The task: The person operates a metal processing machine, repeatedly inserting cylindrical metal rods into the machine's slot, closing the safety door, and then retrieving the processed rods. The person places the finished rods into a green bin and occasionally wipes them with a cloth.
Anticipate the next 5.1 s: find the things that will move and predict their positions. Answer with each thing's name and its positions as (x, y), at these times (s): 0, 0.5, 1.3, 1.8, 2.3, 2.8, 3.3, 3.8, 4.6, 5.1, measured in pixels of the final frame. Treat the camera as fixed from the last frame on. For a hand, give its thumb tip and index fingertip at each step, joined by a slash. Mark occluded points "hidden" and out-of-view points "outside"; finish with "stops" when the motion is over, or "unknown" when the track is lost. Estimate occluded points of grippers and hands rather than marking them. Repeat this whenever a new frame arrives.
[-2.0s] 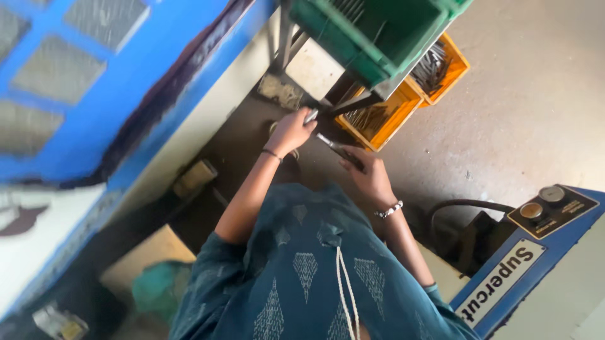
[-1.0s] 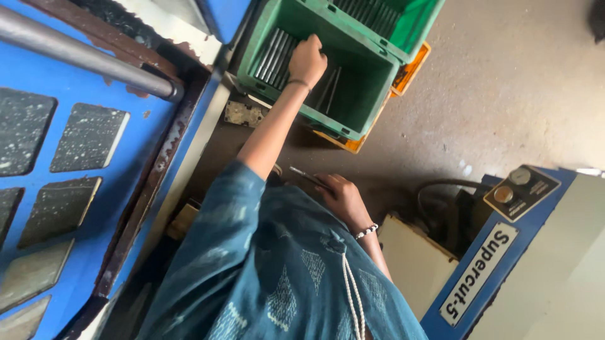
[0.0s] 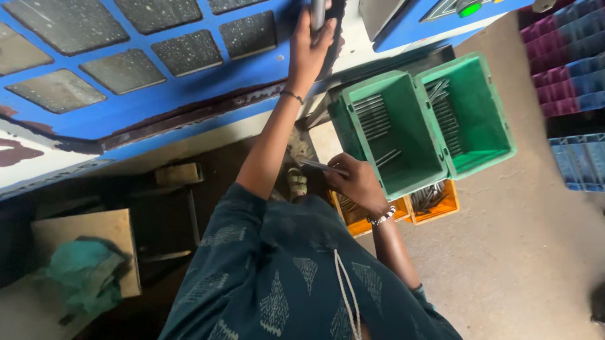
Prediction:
blue sliding machine door: (151, 57) (117, 43) (11, 52) outside (10, 70) (143, 35) (217, 33) (206, 17) (174, 30) (157, 24)
steel rod: (323, 167) (288, 179) (247, 152) (245, 134) (272, 144) (342, 154) (410, 169) (394, 150) (389, 125) (382, 96)
steel rod: (389, 159) (389, 159) (389, 159) (389, 159) (389, 159) (389, 159) (389, 159) (386, 151) (395, 139) hidden
steel rod: (385, 156) (385, 156) (385, 156) (385, 156) (385, 156) (385, 156) (385, 156) (384, 147) (393, 134) hidden
left hand: (338, 25)/(330, 7) (313, 37)/(306, 25) (163, 72)/(156, 64) (111, 79)/(110, 84) (118, 71)/(118, 76) (251, 55)/(238, 43) (326, 40)/(324, 27) (333, 36)/(334, 25) (335, 36)/(335, 27) (339, 37)/(334, 23)
right hand: (329, 174)/(332, 167) (293, 183)/(293, 177) (238, 140)/(244, 142) (240, 137)/(242, 136) (264, 150)/(268, 147) (332, 153)/(334, 156) (406, 156)/(399, 161) (380, 144)/(393, 153) (371, 147)/(376, 143) (378, 95)/(374, 93)

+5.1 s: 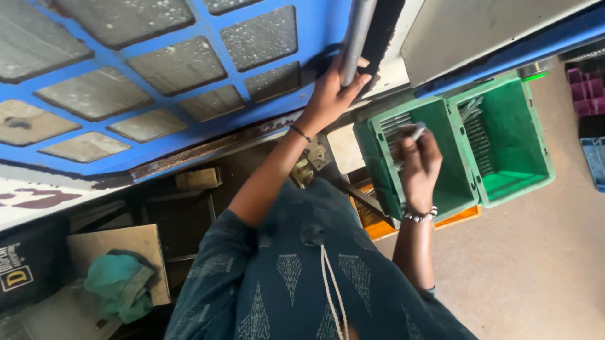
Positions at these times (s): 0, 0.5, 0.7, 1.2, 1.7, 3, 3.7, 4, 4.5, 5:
blue sliding machine door: (180, 71) (164, 62) (171, 62) (181, 75) (169, 66) (140, 87) (143, 85) (130, 72) (57, 87) (16, 117)
steel rod: (412, 139) (262, 108) (263, 114) (261, 136) (258, 136) (225, 162) (218, 161) (193, 169) (183, 112) (177, 74)
left hand: (367, 77)/(362, 61) (361, 78)/(356, 61) (361, 76)/(355, 61) (364, 82)/(352, 66) (364, 79)/(349, 62) (305, 88)/(292, 76) (301, 88)/(283, 74) (297, 93)/(282, 76) (215, 109)/(206, 109) (104, 138)/(109, 146)
right hand: (407, 138)/(403, 134) (258, 116)/(252, 107) (267, 124)/(261, 110) (274, 143)/(262, 132) (269, 139)/(256, 129) (234, 165)/(222, 158) (227, 167)/(220, 156) (195, 184)/(192, 168) (273, 105)/(273, 113) (147, 23)/(149, 30)

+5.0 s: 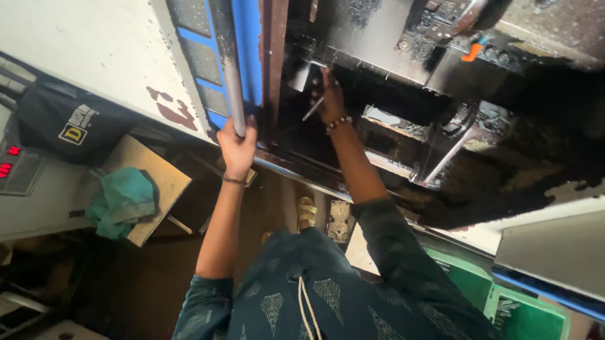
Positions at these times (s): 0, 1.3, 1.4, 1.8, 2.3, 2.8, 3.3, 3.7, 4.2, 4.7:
blue sliding machine door: (222, 66) (222, 74) (222, 76) (224, 76) (229, 68) (229, 80) (247, 85) (303, 84) (346, 82) (326, 121)
steel rod: (314, 108) (313, 94) (312, 95) (323, 67) (322, 68) (320, 65) hidden hidden hidden hidden
machined steel rod: (318, 63) (316, 66) (315, 65) (337, 85) (341, 86) (340, 86) (424, 188) (545, 339) (566, 331) (426, 304)
left hand: (252, 116)/(248, 123) (243, 116)/(240, 123) (243, 116)/(241, 123) (242, 118)/(240, 123) (243, 118)/(242, 126) (243, 111)/(240, 118) (314, 142)/(305, 139) (403, 194)/(401, 176) (451, 223)/(457, 199) (384, 286)/(376, 257)
right hand: (329, 68)/(322, 70) (324, 53)/(317, 57) (322, 54)/(316, 63) (332, 68)/(333, 73) (332, 74)/(333, 75) (333, 74)/(336, 73) (422, 183)/(408, 185) (541, 332)/(566, 321) (556, 322)/(601, 322) (419, 303)/(459, 283)

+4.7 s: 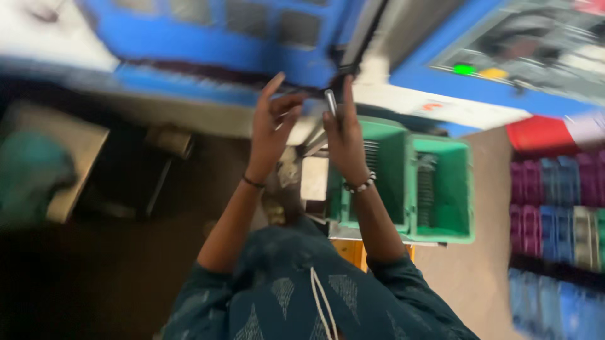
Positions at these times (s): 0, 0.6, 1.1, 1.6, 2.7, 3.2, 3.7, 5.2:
machined steel rod: (331, 106) (28, 265) outside outside outside outside outside outside
left hand: (296, 113)/(279, 80) (17, 278)/outside outside outside outside outside outside outside
right hand: (329, 114)/(352, 79) (53, 253)/(26, 258) outside outside outside outside outside outside

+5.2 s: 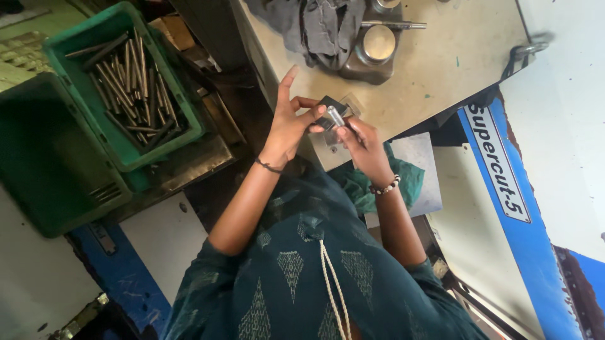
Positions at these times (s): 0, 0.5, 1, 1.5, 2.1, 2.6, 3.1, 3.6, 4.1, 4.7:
machined steel rod: (340, 123) (344, 127) (345, 135) (331, 143) (347, 136) (369, 150) (385, 214) (406, 319) outside outside
grey cloth: (310, 26) (310, 26) (310, 26) (310, 26) (306, 22) (308, 1) (376, 174) (406, 296) outside outside
dark slotted gauge plate: (329, 112) (340, 117) (343, 122) (333, 116) (322, 104) stops
left hand: (323, 110)/(295, 70) (332, 117)/(306, 73) (341, 120)/(310, 72) (339, 96)/(322, 60) (319, 70)/(297, 32) (311, 37)/outside (364, 220)/(377, 188) outside/(421, 324) outside outside
right hand: (340, 131)/(337, 132) (335, 138)/(335, 126) (334, 142)/(334, 133) (323, 155)/(329, 149) (338, 140)/(344, 137) (358, 155)/(364, 144) (376, 203)/(373, 186) (393, 304)/(402, 290) outside outside

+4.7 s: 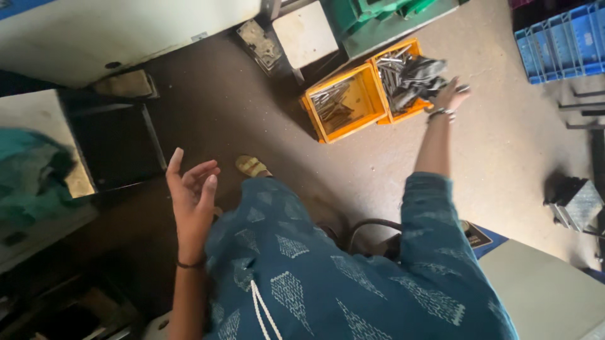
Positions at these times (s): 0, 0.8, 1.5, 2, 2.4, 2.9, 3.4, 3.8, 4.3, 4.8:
machined steel rod: (456, 91) outside outside outside outside outside outside outside outside outside
left hand: (213, 179)/(180, 152) outside outside outside outside outside outside outside outside outside
right hand: (452, 67)/(462, 82) outside outside outside outside outside outside outside outside outside

